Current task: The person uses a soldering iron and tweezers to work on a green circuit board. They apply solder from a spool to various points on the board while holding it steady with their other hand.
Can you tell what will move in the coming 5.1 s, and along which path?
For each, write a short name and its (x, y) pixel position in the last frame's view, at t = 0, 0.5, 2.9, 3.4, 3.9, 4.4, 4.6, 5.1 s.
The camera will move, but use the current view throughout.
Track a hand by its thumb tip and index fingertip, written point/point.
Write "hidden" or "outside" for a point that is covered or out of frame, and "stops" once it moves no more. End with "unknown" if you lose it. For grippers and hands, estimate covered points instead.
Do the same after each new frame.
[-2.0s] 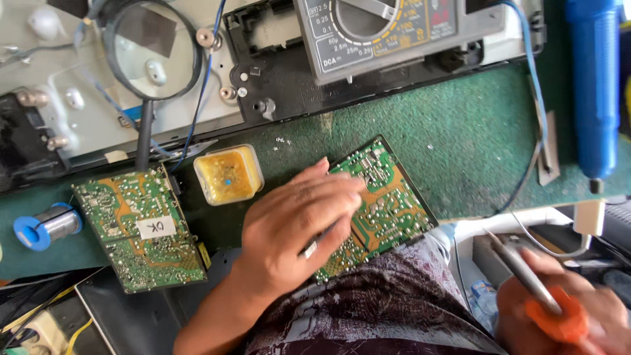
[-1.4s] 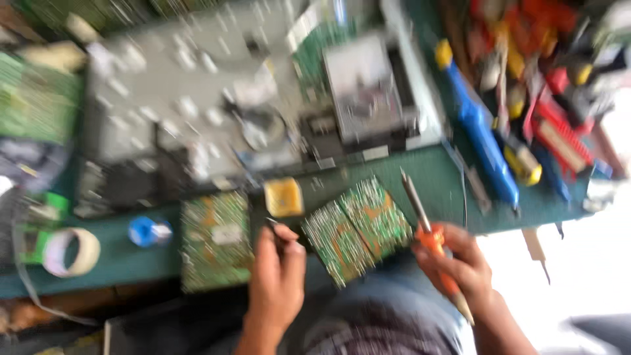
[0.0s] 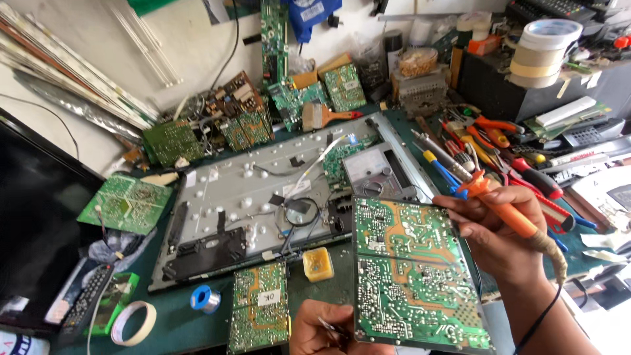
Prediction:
orange-handled soldering iron: (477, 186) (478, 184) hidden hidden (541, 317) (449, 338) (444, 308) (430, 290)
green circuit board without label: (416, 274) (414, 277) (389, 282) stops
black tweezers: (333, 329) (327, 343) (259, 225) (217, 219) (244, 226) (271, 232) stops
blue solder spool: (205, 299) (205, 299) (205, 299) (208, 296) (211, 294) (387, 319) (386, 313) (392, 317)
left hand: outside/(347, 321) outside/(343, 331) (262, 239)/(258, 241) (247, 233)/(238, 232) (213, 299)/(201, 290) (396, 332)/(389, 308) (394, 326)/(389, 303) (394, 334)/(388, 296)

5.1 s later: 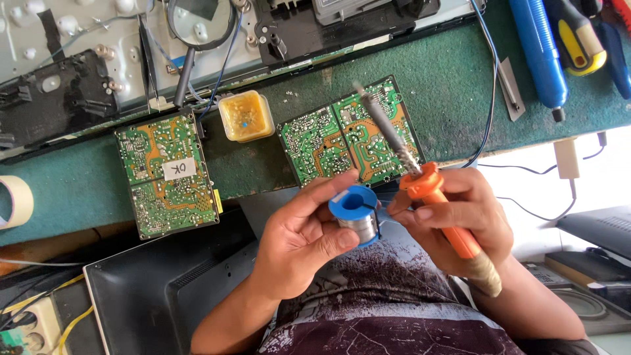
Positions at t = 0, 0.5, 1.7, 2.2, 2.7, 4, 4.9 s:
orange-handled soldering iron: (422, 182) (408, 241) (439, 208) (455, 158) (530, 190) (481, 163) (491, 246)
blue solder spool: (355, 213) (357, 207) (339, 219) (296, 121) (295, 116) (307, 114) (323, 135)
left hand: (355, 242)/(352, 181) (371, 246)/(350, 190) (381, 249)/(350, 195) (338, 119)/(305, 90) (333, 111)/(307, 75) (336, 103)/(317, 76) (349, 115)/(332, 95)
right hand: (401, 223)/(425, 220) (401, 275)/(401, 262) (450, 251)/(444, 227) (424, 196)/(447, 182) (541, 214)/(503, 208) (500, 181)/(510, 167) (497, 238)/(456, 224)

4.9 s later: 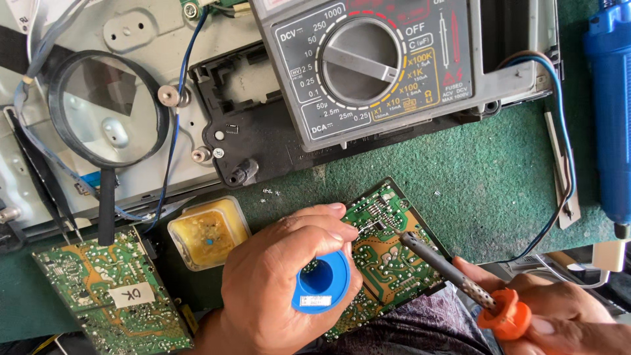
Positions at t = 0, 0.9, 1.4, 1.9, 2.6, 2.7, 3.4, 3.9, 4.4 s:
orange-handled soldering iron: (505, 315) (500, 312) (517, 314) (545, 314) (519, 311) (509, 311) (500, 310) stops
left hand: (356, 258)/(333, 248) (355, 258)/(330, 248) (358, 264)/(333, 250) (353, 274)/(328, 253) (357, 274)/(333, 254) (355, 271)/(330, 256) (355, 265)/(331, 257) stops
right hand: (513, 310)/(464, 276) (523, 311)/(466, 278) (515, 297)/(469, 279) (551, 290)/(530, 341) (523, 298)/(478, 271) (503, 331)/(484, 310) (516, 321)/(506, 334) (513, 319)/(526, 336) (516, 318)/(469, 303)

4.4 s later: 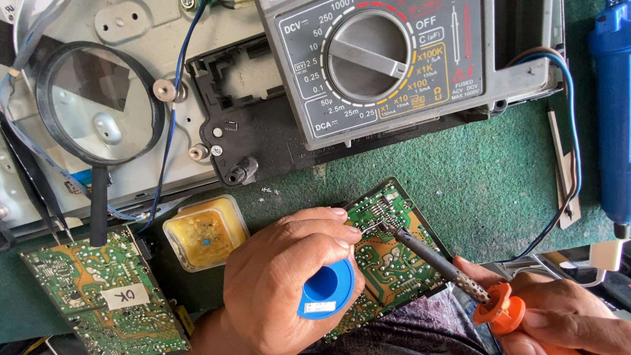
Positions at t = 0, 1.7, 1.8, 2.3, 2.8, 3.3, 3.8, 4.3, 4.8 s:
orange-handled soldering iron: (499, 308) (499, 307) (490, 298) (482, 296) (476, 294) (474, 293) (476, 294) (491, 302) (489, 303)
blue solder spool: (325, 288) (325, 297) (325, 297) (335, 301) (338, 304) stops
left hand: (362, 263)/(338, 250) (361, 268)/(342, 260) (363, 271)/(341, 261) (373, 283)/(355, 264) (373, 277)/(355, 266) (371, 276)/(355, 265) stops
right hand: (515, 314)/(467, 300) (503, 333)/(506, 319) (497, 314)/(471, 299) (490, 314)/(469, 289) (494, 311)/(446, 260) (493, 308)/(447, 264) (494, 292)/(453, 261) (497, 329)/(482, 316) (498, 340)/(503, 319)

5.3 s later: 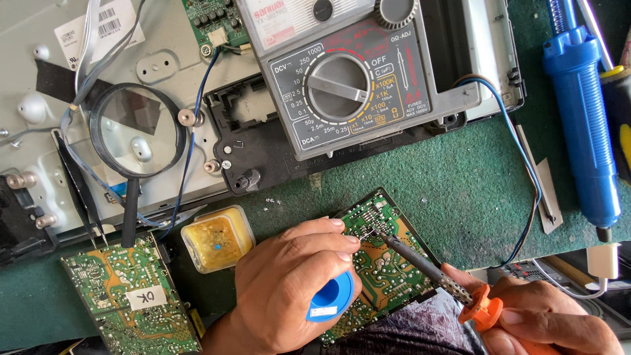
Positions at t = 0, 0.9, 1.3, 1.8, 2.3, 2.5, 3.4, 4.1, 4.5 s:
orange-handled soldering iron: (481, 308) (505, 309) (532, 350) (588, 344) (497, 298) (505, 294) (484, 291) (476, 291) (473, 291)
blue solder spool: (330, 295) (329, 293) (306, 283) (298, 272) (310, 265) (315, 273) (322, 278) stops
left hand: (361, 272)/(344, 258) (360, 272)/(343, 259) (347, 270)/(319, 253) (337, 259)/(314, 249) (347, 250)/(326, 238) (352, 254)/(331, 239) (360, 255)/(336, 244) stops
right hand: (498, 328)/(464, 278) (521, 334)/(503, 326) outside outside (525, 329)/(544, 323) (532, 329)/(554, 322) (507, 320)/(523, 313) (497, 322)/(515, 318) (494, 320)/(511, 315)

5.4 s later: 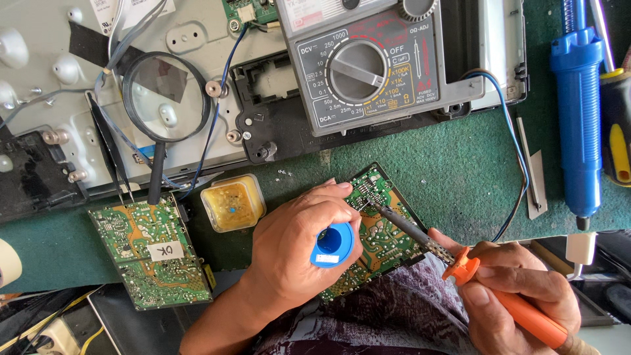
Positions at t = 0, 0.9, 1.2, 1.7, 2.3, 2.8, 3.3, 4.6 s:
orange-handled soldering iron: (460, 265) (534, 281) (481, 275) (466, 269) (464, 268) (470, 269) (466, 269) (507, 287)
right hand: (476, 291)/(488, 287) (548, 303)/(545, 299) (500, 310)/(515, 298) (485, 297)/(499, 293) (482, 296)/(497, 290) (487, 294)/(503, 293) (483, 296)/(499, 293) (515, 296)/(527, 320)

